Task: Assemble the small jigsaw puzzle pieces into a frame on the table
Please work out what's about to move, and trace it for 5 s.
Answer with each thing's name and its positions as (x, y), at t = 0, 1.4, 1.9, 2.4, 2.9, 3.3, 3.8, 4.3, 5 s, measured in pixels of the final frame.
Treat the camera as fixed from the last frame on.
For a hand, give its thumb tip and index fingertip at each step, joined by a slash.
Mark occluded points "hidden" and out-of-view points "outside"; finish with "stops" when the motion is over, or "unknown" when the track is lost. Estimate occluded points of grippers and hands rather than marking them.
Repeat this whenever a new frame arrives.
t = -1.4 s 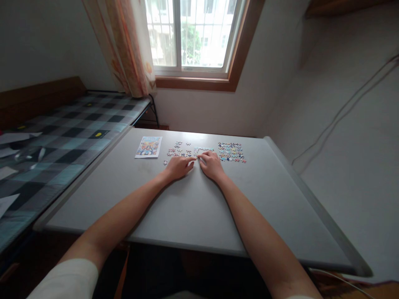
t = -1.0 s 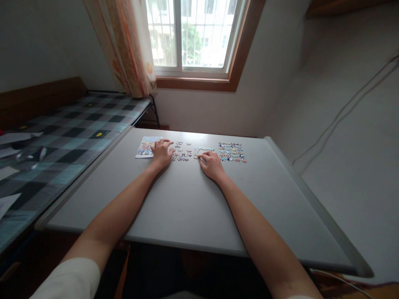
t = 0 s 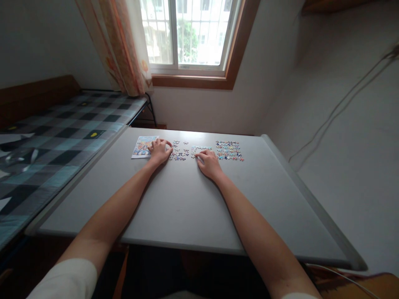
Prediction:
small jigsaw puzzle piece: (171, 148) (193, 155) (196, 157) stops
left hand: (172, 149)/(171, 147) (189, 158)/(191, 155) (189, 163)/(191, 162) (190, 162)/(191, 161) (191, 163)/(190, 158) (191, 163)/(191, 157) (191, 163)/(191, 160) stops

